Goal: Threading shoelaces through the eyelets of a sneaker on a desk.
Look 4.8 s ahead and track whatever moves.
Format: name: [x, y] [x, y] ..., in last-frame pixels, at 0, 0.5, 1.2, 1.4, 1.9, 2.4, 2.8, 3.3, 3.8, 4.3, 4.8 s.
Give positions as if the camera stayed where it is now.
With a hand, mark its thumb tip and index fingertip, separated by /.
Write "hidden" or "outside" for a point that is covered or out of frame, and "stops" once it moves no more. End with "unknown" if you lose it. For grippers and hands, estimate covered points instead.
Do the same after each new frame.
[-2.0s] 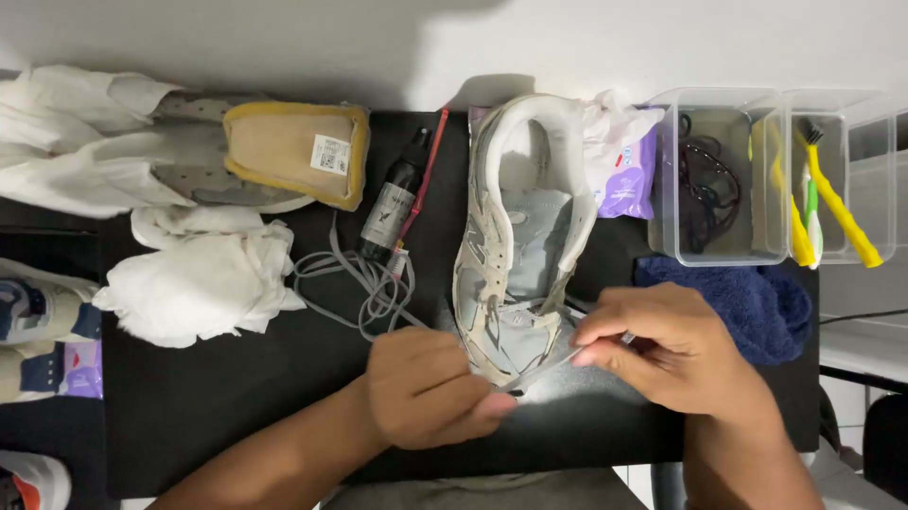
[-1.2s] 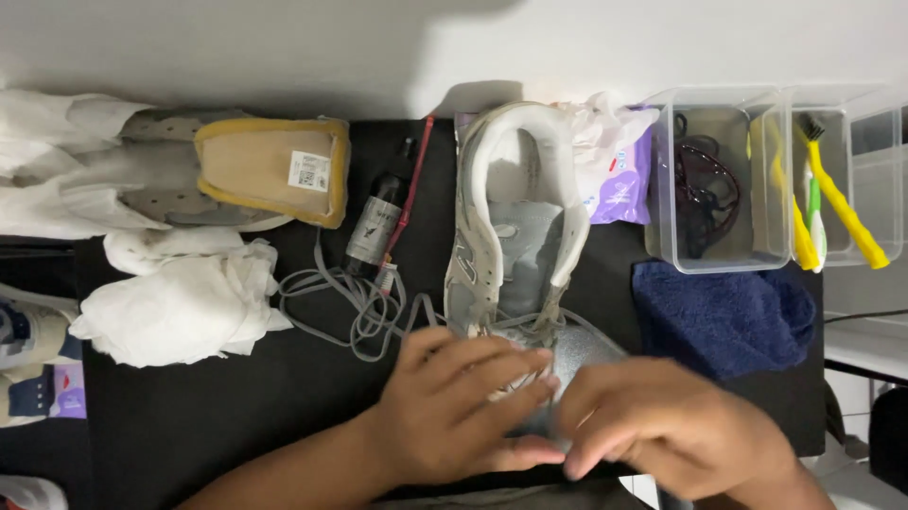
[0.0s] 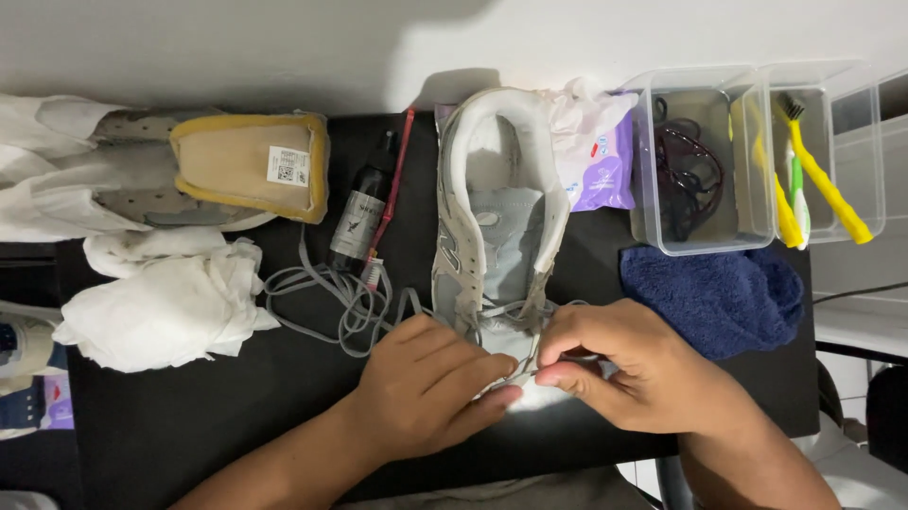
gray shoelace: [511, 317] [506, 323] [498, 323] [500, 325] [506, 320] [496, 312] [494, 309] [475, 312] [480, 318] [488, 312] [453, 295]
left hand: [522, 390]/[507, 368] [524, 393]/[501, 380] [522, 407]/[490, 383] [528, 450]/[493, 371] [504, 314]/[453, 292] [480, 308]/[455, 282] [455, 301]/[448, 282] [456, 302]/[450, 281] [466, 303]/[454, 287] [466, 293]/[464, 295] [273, 295]/[291, 287]
right hand: [540, 377]/[544, 373] [531, 389]/[527, 379] [522, 387]/[517, 385] [530, 391]/[528, 383] [591, 280]/[598, 277] [519, 304]/[517, 302] [524, 293]/[516, 289] [487, 293]/[480, 295] [484, 295]/[479, 298] [529, 296]/[497, 276] [531, 281]/[563, 233]

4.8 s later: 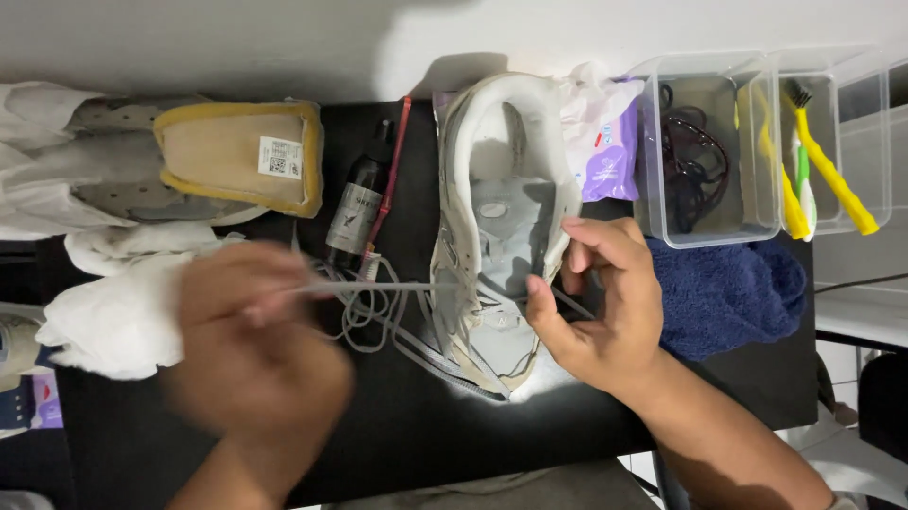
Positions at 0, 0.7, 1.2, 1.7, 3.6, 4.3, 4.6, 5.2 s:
gray shoelace: [454, 295] [489, 312] [452, 293] [453, 297] [458, 307] [448, 316] stops
left hand: [265, 298]/[284, 288] [466, 294]/[452, 288] [271, 255]/[299, 267] [207, 294]/[86, 241] [415, 425]/[405, 402] unknown
right hand: [532, 278]/[566, 228] [531, 273]/[562, 240] [545, 265]/[568, 239] [547, 264]/[569, 238] [541, 269]/[576, 207] stops

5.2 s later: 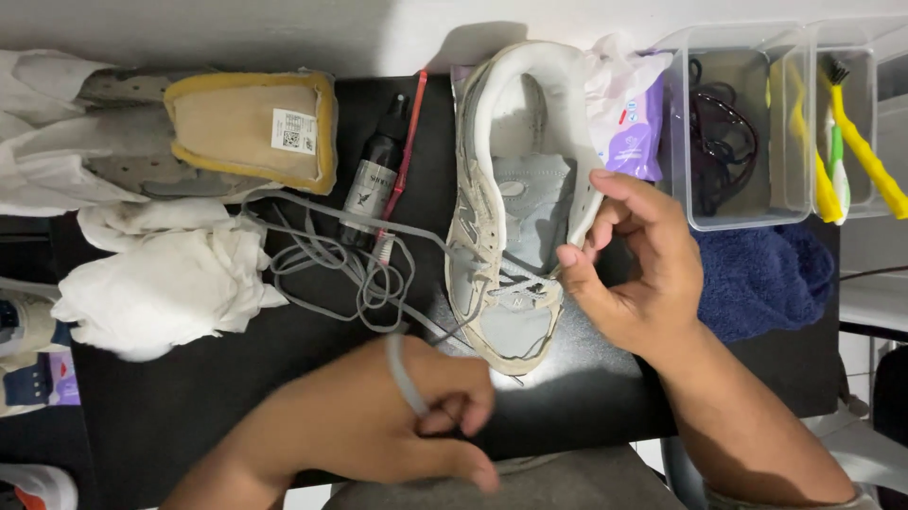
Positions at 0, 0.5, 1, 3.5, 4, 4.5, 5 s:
gray shoelace: [468, 297] [481, 293] [488, 287] [490, 302] [497, 299] [495, 293] [488, 290]
left hand: [497, 483]/[461, 436] outside [474, 509]/[465, 502] [499, 391]/[428, 409] [427, 305]/[421, 338] [553, 412]/[540, 374] [423, 347]/[445, 346]
right hand: [566, 246]/[603, 182] [533, 459]/[468, 428] [530, 441]/[515, 454] [891, 265]/outside [805, 246]/[797, 230] [553, 400]/[545, 390] [606, 322]/[604, 324]

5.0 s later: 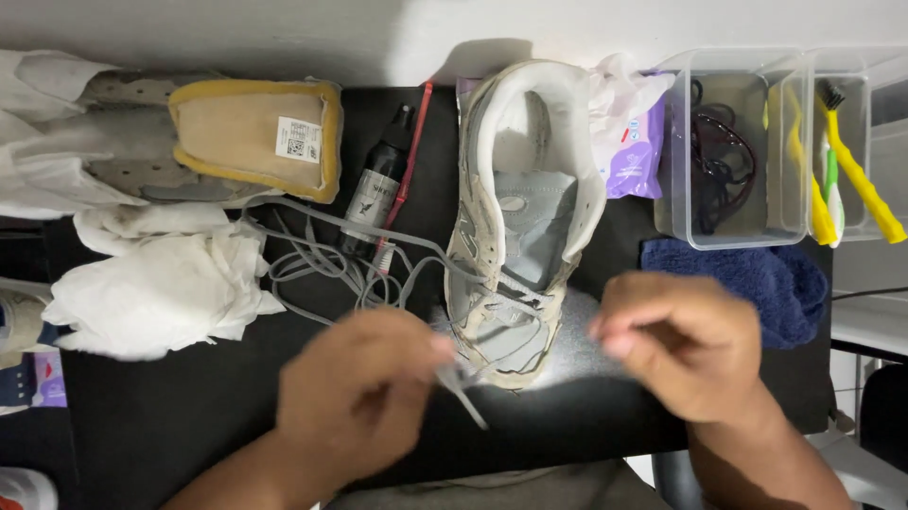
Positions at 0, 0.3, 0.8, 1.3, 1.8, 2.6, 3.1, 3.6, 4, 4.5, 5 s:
gray shoelace: [490, 305] [484, 307] [475, 302] [485, 300] [510, 294] [563, 296] [558, 292] [550, 295] [561, 293] [567, 293] [555, 295]
left hand: [423, 360]/[445, 360] [434, 343]/[448, 331] [350, 317]/[334, 298] [464, 331]/[455, 321] [496, 309]/[496, 300] [545, 276]/[544, 275] [538, 259]/[553, 285] [523, 255]/[545, 282] [554, 264]/[568, 270] [555, 289]/[569, 287] [508, 258]/[488, 253]
right hand: [606, 339]/[603, 340] [617, 279]/[612, 280] [602, 279]/[598, 280] [595, 279]/[592, 277] [595, 270]/[586, 261] [585, 280]/[584, 270] [575, 280]/[580, 270] [568, 286]/[571, 285] [572, 286]/[575, 285] [568, 299]/[580, 285] [759, 404]/[759, 410]

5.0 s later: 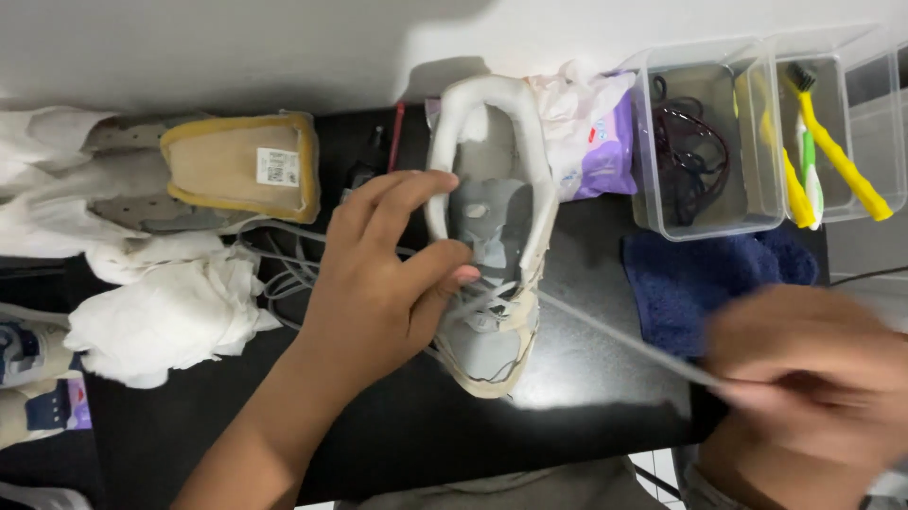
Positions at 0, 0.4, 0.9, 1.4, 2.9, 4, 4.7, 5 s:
gray shoelace: [525, 295] [495, 301] [515, 297] [523, 291] [503, 303] stops
left hand: [472, 262]/[458, 259] [469, 252]/[468, 267] [452, 245]/[460, 263] [455, 244]/[451, 261] [481, 320]/[442, 306] [462, 308]/[439, 309] stops
right hand: [729, 389]/[734, 396] [540, 321]/[554, 278] [778, 334]/[751, 350] [794, 356]/[792, 374] [554, 306]/[557, 303] [554, 301]/[556, 300] stops

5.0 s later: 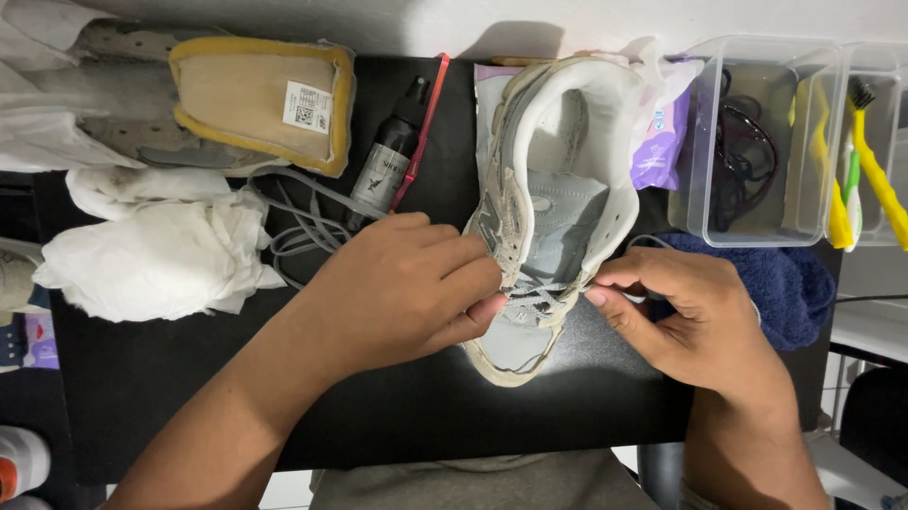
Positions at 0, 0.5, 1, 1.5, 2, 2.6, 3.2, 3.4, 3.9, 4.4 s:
gray and white sneaker: [555, 217] [555, 215] [554, 222] [538, 225] [544, 222] [549, 224] [547, 228] [547, 227] [542, 227] [553, 226]
gray shoelace: [539, 292] [546, 295] [558, 298] [553, 298] [558, 293] [549, 300] [548, 303] [564, 294] [544, 297] [580, 291]
left hand: [500, 294]/[470, 293] [492, 273]/[511, 276] [523, 268]/[539, 274] [545, 276]/[530, 281] [557, 275]/[522, 291] [558, 343]/[500, 313] [558, 341]/[527, 304] [577, 295]/[552, 275] [451, 287]/[486, 278] [599, 318]/[571, 254]
right hand: [592, 296]/[592, 288] [644, 297]/[652, 244] [582, 270]/[636, 195] [578, 266]/[626, 192] [578, 265]/[620, 199] [574, 268]/[609, 204] [576, 272]/[610, 204] [573, 276]/[611, 204] [583, 272]/[615, 207] [581, 272]/[614, 205]

